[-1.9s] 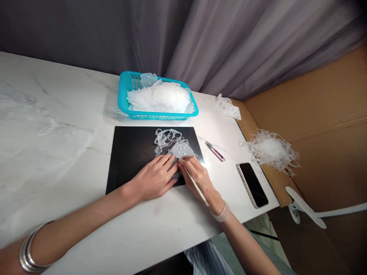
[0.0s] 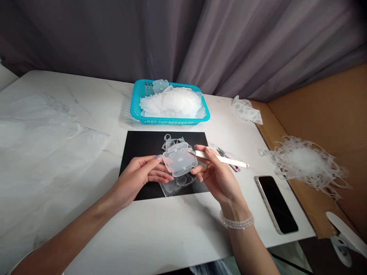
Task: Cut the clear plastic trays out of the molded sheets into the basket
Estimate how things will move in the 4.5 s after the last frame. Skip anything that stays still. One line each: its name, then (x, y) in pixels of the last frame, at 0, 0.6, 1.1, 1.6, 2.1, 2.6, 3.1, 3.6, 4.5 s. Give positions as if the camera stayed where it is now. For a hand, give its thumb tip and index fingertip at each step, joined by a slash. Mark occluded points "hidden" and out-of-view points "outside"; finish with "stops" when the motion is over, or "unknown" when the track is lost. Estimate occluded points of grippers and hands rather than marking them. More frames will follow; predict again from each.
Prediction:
white craft knife: (221, 160) (225, 164) (214, 168) (215, 167) (220, 182) (233, 163) (219, 186) (219, 185) (192, 203)
clear plastic tray: (180, 160) (167, 171) (168, 176) (171, 175) (170, 170) (139, 118) hidden hidden hidden
stringy plastic sheet remnant: (173, 144) (173, 144) (173, 144) (173, 144) (173, 144) (173, 144) (186, 158) (178, 150) (169, 150)
left hand: (164, 154)/(171, 164) (161, 164)/(158, 137) (159, 165)/(161, 139) (156, 155)/(161, 140) (159, 155)/(172, 155) (141, 120)/(142, 100) (177, 151)/(186, 142) (161, 149)/(167, 137) (158, 194)/(173, 182)
right hand: (205, 147)/(195, 147) (219, 148)/(195, 158) (200, 159)/(185, 174) (200, 161)/(187, 172) (195, 168)/(176, 181) (233, 144)/(207, 154) (197, 163)/(204, 174) (200, 168)/(210, 174) (172, 185)/(165, 181)

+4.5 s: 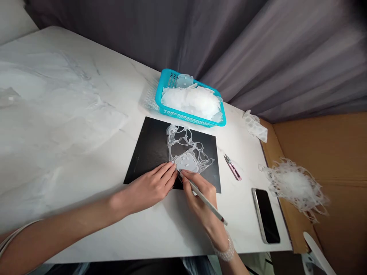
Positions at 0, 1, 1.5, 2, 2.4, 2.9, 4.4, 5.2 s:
white craft knife: (204, 199) (193, 207) (195, 205) (289, 198) (252, 182) (240, 175) (231, 164) (238, 180)
clear plastic tray: (186, 163) (186, 163) (186, 163) (253, 169) (216, 170) (199, 164) (193, 159) (189, 161)
stringy plastic sheet remnant: (185, 145) (186, 145) (185, 146) (169, 148) (176, 145) stops
left hand: (167, 184)/(182, 176) (166, 185)/(174, 180) (171, 189)/(178, 178) (175, 184)/(182, 179) (202, 171)/(203, 174) (189, 167)/(192, 171) (182, 159)/(186, 164) (181, 157)/(183, 164)
right hand: (185, 178)/(178, 173) (182, 181)/(176, 171) (183, 177)/(173, 169) (274, 178)/(277, 173) (244, 169)/(241, 161) (239, 159)/(216, 154) (236, 158)/(211, 151) (244, 166)/(214, 156)

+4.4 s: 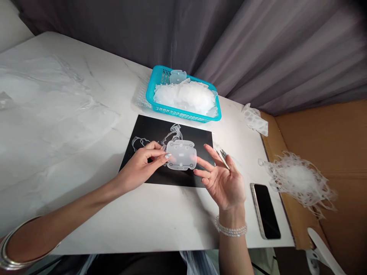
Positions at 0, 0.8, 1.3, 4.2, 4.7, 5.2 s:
white craft knife: (222, 158) (227, 173) (239, 140) (231, 167) (209, 158) (237, 167)
clear plastic tray: (181, 154) (177, 156) (193, 129) hidden hidden hidden
stringy plastic sheet remnant: (161, 139) (161, 139) (166, 145) hidden hidden hidden
molded clear plastic sheet: hidden hidden hidden outside hidden (147, 124)
left hand: (170, 155)/(176, 159) (169, 153)/(172, 159) (157, 145)/(159, 133) unknown
right hand: (227, 152)/(203, 145) (234, 159)/(202, 150) (249, 122)/(212, 119) (216, 145)/(195, 151) (168, 130)/(176, 140) (206, 126)/(229, 146)

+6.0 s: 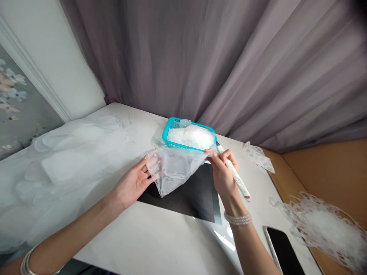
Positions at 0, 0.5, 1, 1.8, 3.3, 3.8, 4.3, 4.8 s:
white craft knife: (233, 171) (239, 174) (223, 195) (215, 184) (194, 192) (284, 218) (243, 196) (221, 172)
molded clear plastic sheet: (175, 168) (172, 175) (174, 178) (175, 177) stops
clear plastic tray: hidden (201, 169) (201, 169) (201, 169) (201, 169) (240, 185) (216, 171) (215, 175)
left hand: (149, 156)/(154, 150) (129, 172)/(133, 164) (134, 180)/(133, 173) (188, 182)/(197, 172) (186, 182)/(196, 173) (186, 181)/(197, 172) (212, 165)/(215, 176) (211, 179)/(209, 180)
right hand: (214, 153)/(224, 163) (224, 165)/(230, 170) (211, 184)/(220, 187) (203, 173)/(201, 172) (196, 177)/(194, 167) (262, 191)/(264, 190) (246, 177)/(220, 169) (211, 173)/(210, 183)

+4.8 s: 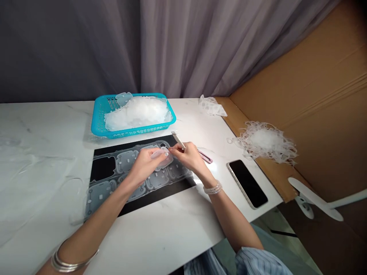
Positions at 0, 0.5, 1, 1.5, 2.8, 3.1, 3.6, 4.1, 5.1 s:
white craft knife: (179, 141) (194, 135) (186, 144) (179, 148) (182, 149) (181, 149) (187, 107) (170, 150) (155, 163)
clear plastic tray: (162, 157) (157, 154) (148, 165) (144, 171) (147, 171) (145, 172) (153, 110) hidden hidden
left hand: (171, 155)/(170, 156) (158, 144)/(161, 142) (147, 152)/(157, 148) (139, 157)/(154, 153) (131, 157)/(151, 152) (131, 157)/(151, 152) (140, 171)/(145, 157) (136, 183)/(139, 165) (141, 190)/(142, 170)
right hand: (170, 149)/(173, 158) (185, 137)/(184, 142) (165, 154)/(165, 158) (159, 161)/(163, 167) (165, 157)/(169, 167) (165, 155)/(167, 167) (168, 111)/(171, 115) (168, 137)/(154, 149) (135, 162)/(138, 164)

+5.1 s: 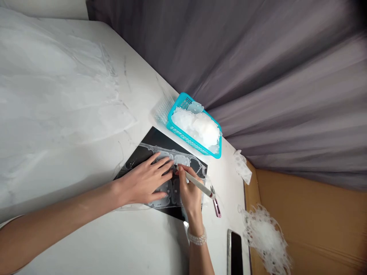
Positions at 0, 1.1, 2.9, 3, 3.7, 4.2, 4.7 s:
white craft knife: (196, 183) (168, 192) (212, 177) (214, 177) (233, 189) (233, 189) (226, 201)
molded clear plastic sheet: (163, 177) (163, 177) (171, 185) (174, 186) (189, 191) stops
clear plastic tray: (182, 162) (182, 162) (172, 163) (171, 164) (178, 174) (178, 177) (177, 171)
left hand: (170, 194)/(179, 177) (167, 191)/(172, 172) (190, 167)/(186, 162) (190, 164)/(185, 159) (189, 166)/(193, 165) (188, 167)/(192, 166) (178, 152)/(189, 160)
right hand: (181, 167)/(177, 167) (173, 170)/(168, 158) (204, 169)/(212, 173) (206, 168)/(214, 173) (206, 176)/(218, 181) (206, 177)/(217, 181) (203, 176)/(214, 188)

